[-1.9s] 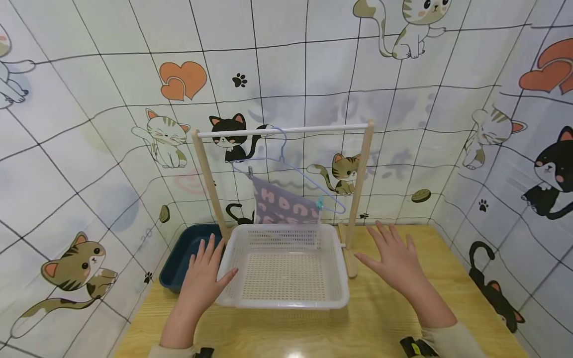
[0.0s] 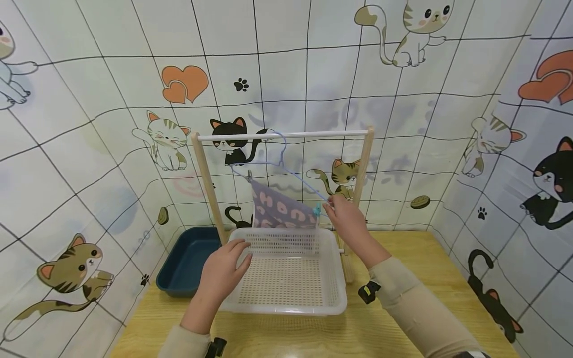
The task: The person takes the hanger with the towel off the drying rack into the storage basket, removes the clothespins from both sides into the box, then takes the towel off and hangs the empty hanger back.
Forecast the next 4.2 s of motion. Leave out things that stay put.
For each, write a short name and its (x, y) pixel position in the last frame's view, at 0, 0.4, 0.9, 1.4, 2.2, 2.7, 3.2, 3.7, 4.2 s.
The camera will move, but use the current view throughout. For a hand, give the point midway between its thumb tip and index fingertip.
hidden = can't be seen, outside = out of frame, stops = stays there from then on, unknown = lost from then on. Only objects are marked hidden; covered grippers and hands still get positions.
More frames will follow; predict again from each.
light blue wire hanger: (282, 167) (282, 167) (283, 167) (285, 164) (291, 145) (289, 142) (287, 157) (285, 173) (279, 190)
purple towel with pink letters: (284, 214) (284, 214) (293, 213) (295, 213) (294, 207) (289, 219) (288, 231) (289, 245) (287, 258)
gray clothespin: (250, 176) (251, 177) (256, 184) (254, 184) (249, 170) (241, 172) (237, 186) (235, 201) (230, 223)
turquoise clothespin: (318, 211) (318, 209) (327, 209) (331, 206) (336, 198) (335, 197) (336, 213) (337, 226) (336, 237)
left hand: (254, 251) (256, 248) (259, 243) (257, 237) (256, 232) (253, 231) (250, 231) (241, 231) (235, 229)
right hand: (329, 205) (332, 205) (337, 202) (341, 196) (350, 188) (349, 188) (350, 202) (350, 215) (348, 228)

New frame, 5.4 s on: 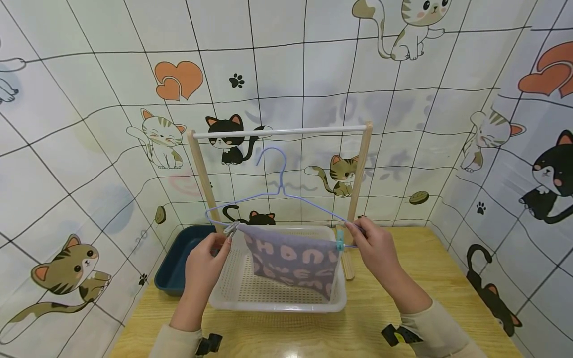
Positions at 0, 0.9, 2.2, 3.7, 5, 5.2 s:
gray clothespin: (231, 229) (229, 234) (229, 236) (228, 237) (223, 238) (223, 240)
left hand: (233, 241) (231, 242) (232, 243) (228, 247) (221, 250) (221, 251)

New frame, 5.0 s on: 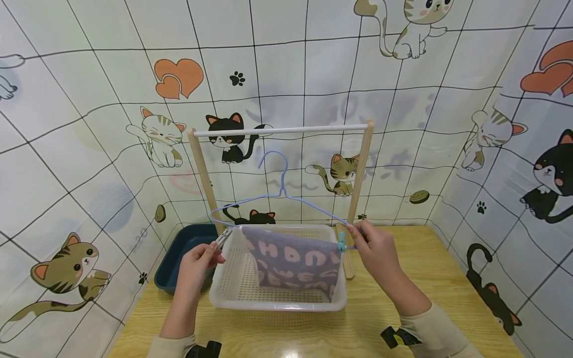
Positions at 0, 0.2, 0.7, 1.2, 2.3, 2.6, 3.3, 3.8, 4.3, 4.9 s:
light blue wire hanger: (283, 195) (284, 195) (284, 195) (285, 195) (282, 199) (283, 198) (284, 199) (282, 203) (280, 206) (283, 208)
purple towel with pink letters: (294, 261) (294, 261) (294, 261) (294, 261) (293, 264) (293, 264) (293, 265) (292, 267) (291, 271) (286, 271)
gray clothespin: (224, 237) (224, 239) (215, 241) (206, 249) (195, 272) stops
left hand: (222, 249) (221, 250) (214, 247) (204, 246) (197, 252) (202, 249) (226, 241) (242, 244) (239, 250) (234, 250)

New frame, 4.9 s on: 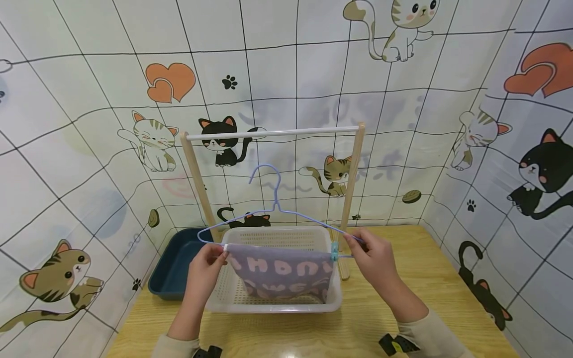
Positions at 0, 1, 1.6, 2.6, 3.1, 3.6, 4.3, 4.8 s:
light blue wire hanger: (277, 210) (277, 215) (273, 216) (268, 220) (266, 220) (264, 222) stops
purple towel with pink letters: (281, 272) (274, 276) (274, 276) (279, 281) (284, 284) (254, 278) stops
turquoise clothespin: (334, 252) (323, 256) (321, 257) (316, 259) (315, 259) (314, 260) stops
left hand: (229, 253) (220, 254) (234, 251) (271, 255) (290, 259) (305, 262) (316, 259) (314, 261)
right hand: (352, 242) (353, 247) (350, 247) (343, 250) stops

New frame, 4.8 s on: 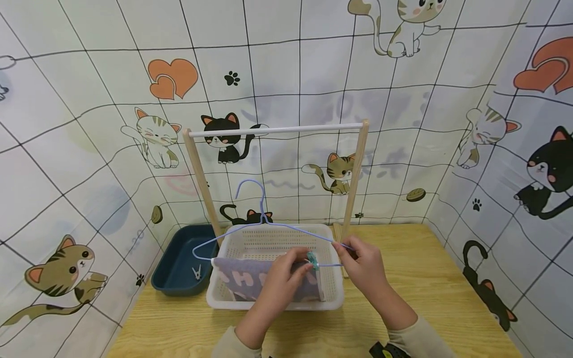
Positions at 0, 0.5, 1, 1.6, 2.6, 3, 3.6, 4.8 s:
light blue wire hanger: (263, 223) (265, 222) (266, 222) (269, 221) (277, 217) (281, 214) stops
purple towel with pink letters: (256, 278) (257, 278) (254, 278) (284, 282) (280, 277) stops
turquoise clothespin: (312, 260) (313, 262) (308, 260) (295, 256) (250, 252) (229, 243) (200, 249) (182, 248)
left hand: (317, 259) (317, 261) (309, 256) (295, 255) (253, 247) (234, 242) (208, 246) (187, 245)
right hand: (342, 251) (342, 250) (343, 250) (346, 249) (351, 248) (353, 249) stops

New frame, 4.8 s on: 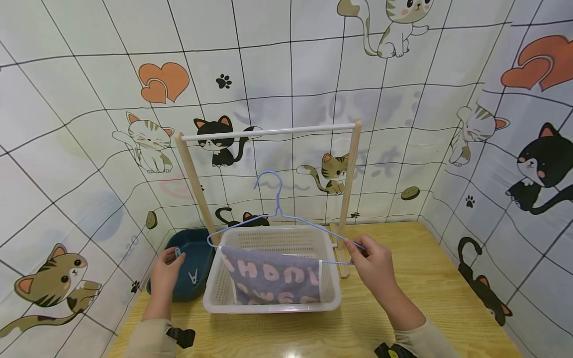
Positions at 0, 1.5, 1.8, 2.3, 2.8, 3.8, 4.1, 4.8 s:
light blue wire hanger: (278, 214) (284, 208) (285, 208) (291, 202) (291, 204) (297, 198) (300, 196) (306, 192)
turquoise clothespin: (177, 253) hidden hidden (187, 286) stops
left hand: (182, 250) (222, 247) (229, 250) (239, 248) (250, 251) (249, 259) (245, 261) (239, 264)
right hand: (352, 247) (358, 248) (359, 248) (361, 246) (362, 246) (364, 243) (366, 243) (370, 241)

